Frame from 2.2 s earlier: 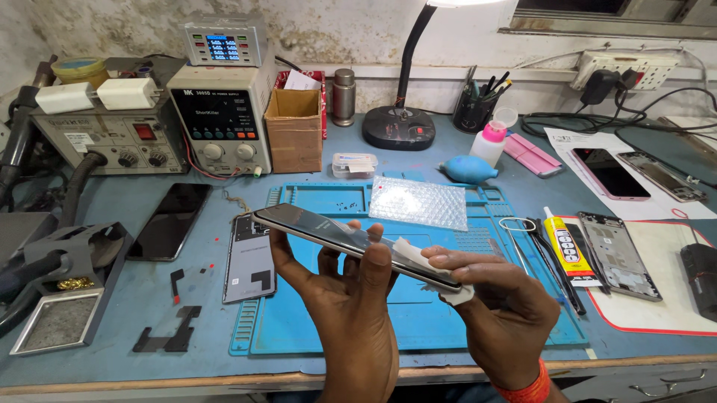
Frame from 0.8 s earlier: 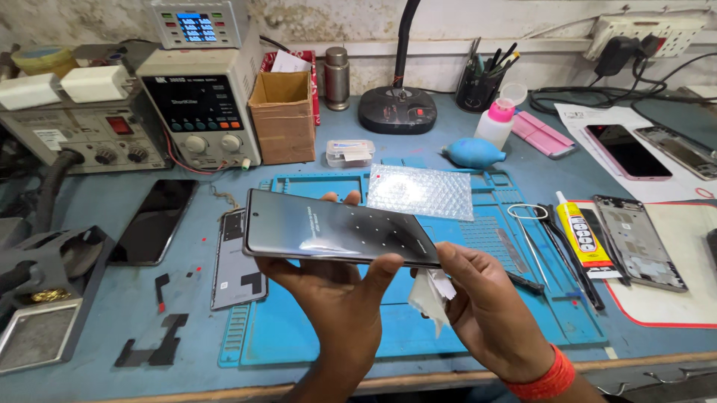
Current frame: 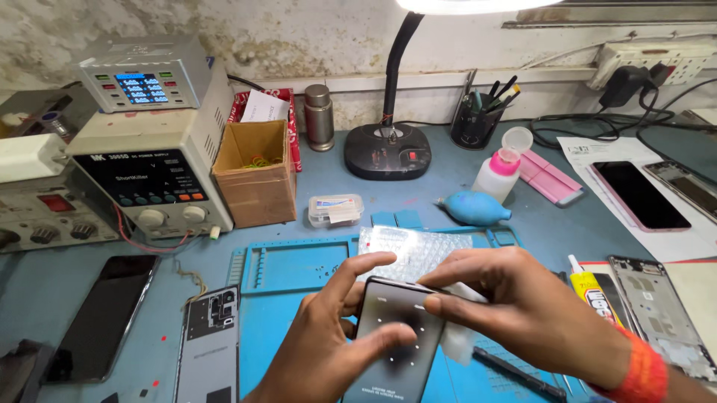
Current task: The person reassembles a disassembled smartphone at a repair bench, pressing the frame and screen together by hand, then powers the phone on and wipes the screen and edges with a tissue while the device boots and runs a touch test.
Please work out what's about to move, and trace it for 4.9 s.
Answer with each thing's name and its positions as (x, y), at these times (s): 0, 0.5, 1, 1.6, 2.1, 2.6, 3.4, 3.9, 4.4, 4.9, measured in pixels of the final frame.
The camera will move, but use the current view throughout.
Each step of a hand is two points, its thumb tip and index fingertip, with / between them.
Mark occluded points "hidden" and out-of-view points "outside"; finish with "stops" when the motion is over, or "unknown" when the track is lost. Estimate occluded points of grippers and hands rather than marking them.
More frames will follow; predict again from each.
smartphone with lit screen: (394, 347) (395, 334) (392, 346) (390, 361) (391, 364) (391, 366) (393, 371) stops
white tissue: (459, 330) (438, 307) (437, 315) (434, 329) (437, 350) (436, 354) (445, 367) (448, 370) (448, 368) (442, 379)
left hand: (402, 343)/(389, 273) (391, 295)/(380, 262) (396, 301)/(379, 270) (395, 299)/(381, 280) (397, 307)/(388, 287) (397, 312)/(390, 290) (411, 336)/(389, 295) (415, 341)/(390, 284) (414, 333)/(398, 294) (400, 320)/(401, 318)
right hand: (432, 309)/(413, 292) (429, 275)/(413, 277) (428, 286)/(415, 278) (425, 298)/(414, 291) (427, 321)/(418, 313) (429, 331)/(420, 319) (441, 343)/(435, 334) (448, 344)/(440, 335) (444, 339)/(438, 331) (435, 351)/(429, 339)

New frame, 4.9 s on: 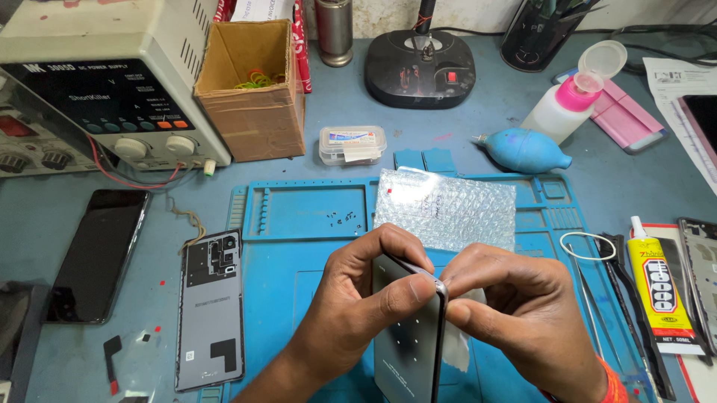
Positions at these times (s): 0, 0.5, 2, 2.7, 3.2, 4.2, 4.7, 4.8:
white tissue: (458, 339) (455, 345) (453, 349) (453, 350) (477, 310) (468, 350) (476, 352) (480, 346)
left hand: (421, 285)/(421, 278) (422, 295)/(417, 281) (417, 306)/(417, 283) (416, 306)/(417, 283) (429, 320)/(424, 296) (420, 312)/(416, 298) (417, 302)/(416, 291) (422, 309)/(417, 296)
right hand: (454, 310)/(449, 297) (450, 323)/(444, 301) (449, 326)/(443, 304) (448, 327)/(445, 305) (448, 320)/(446, 297) (447, 324)/(441, 295) (444, 321)/(442, 298) (448, 314)/(447, 301)

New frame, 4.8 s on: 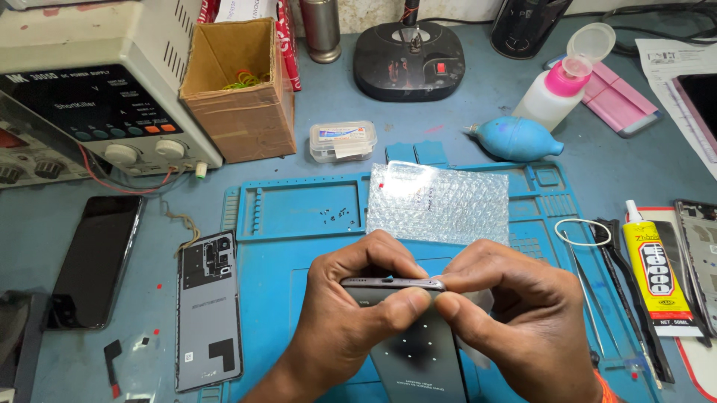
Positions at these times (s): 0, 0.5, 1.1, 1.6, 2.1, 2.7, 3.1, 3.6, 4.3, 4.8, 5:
smartphone with lit screen: (408, 340) (404, 341) (400, 341) (397, 338) (396, 335) (400, 334) (402, 334) (422, 328) (411, 324) (406, 323) (406, 322)
white tissue: (478, 336) (472, 341) (463, 336) (459, 309) (453, 300) (448, 293) (452, 291) (466, 269) (462, 278) (476, 272) (469, 277)
left hand: (418, 302)/(414, 290) (413, 288)/(412, 279) (412, 289)/(409, 281) (407, 274)/(402, 270) (407, 266)/(403, 264) (411, 263)/(410, 259) (410, 255)/(412, 256) (416, 256)/(412, 228) (419, 256)/(392, 201) stops
right hand: (445, 306)/(444, 293) (449, 299)/(437, 291) (446, 303)/(437, 293) (443, 299)/(429, 280) (437, 288)/(426, 275) (436, 257)/(419, 241) (434, 261)/(421, 251) (445, 231)/(437, 235) (448, 246)/(434, 234) (466, 223)/(454, 228) (460, 231)/(445, 237)

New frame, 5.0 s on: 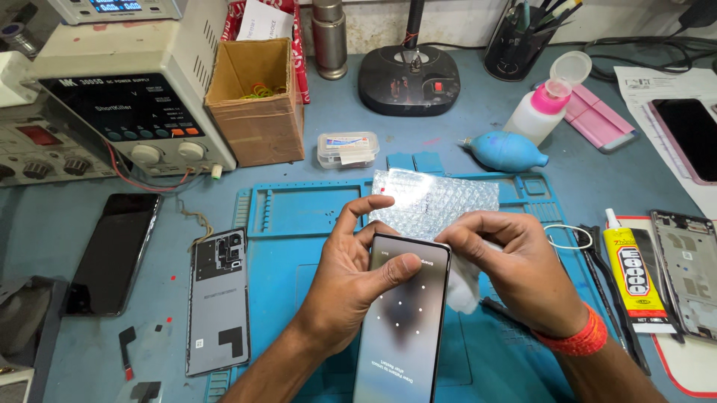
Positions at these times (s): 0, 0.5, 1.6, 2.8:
smartphone with lit screen: (402, 321) (404, 317) (354, 234) (393, 248)
white tissue: (463, 280) (456, 285) (405, 326) (460, 285)
left hand: (414, 260)/(393, 203) (416, 259)/(392, 200) (280, 217)/(376, 182) (330, 206)/(436, 209)
right hand: (454, 236)/(441, 243) (446, 249)/(432, 240) (431, 288)/(414, 273) (427, 311)/(433, 264)

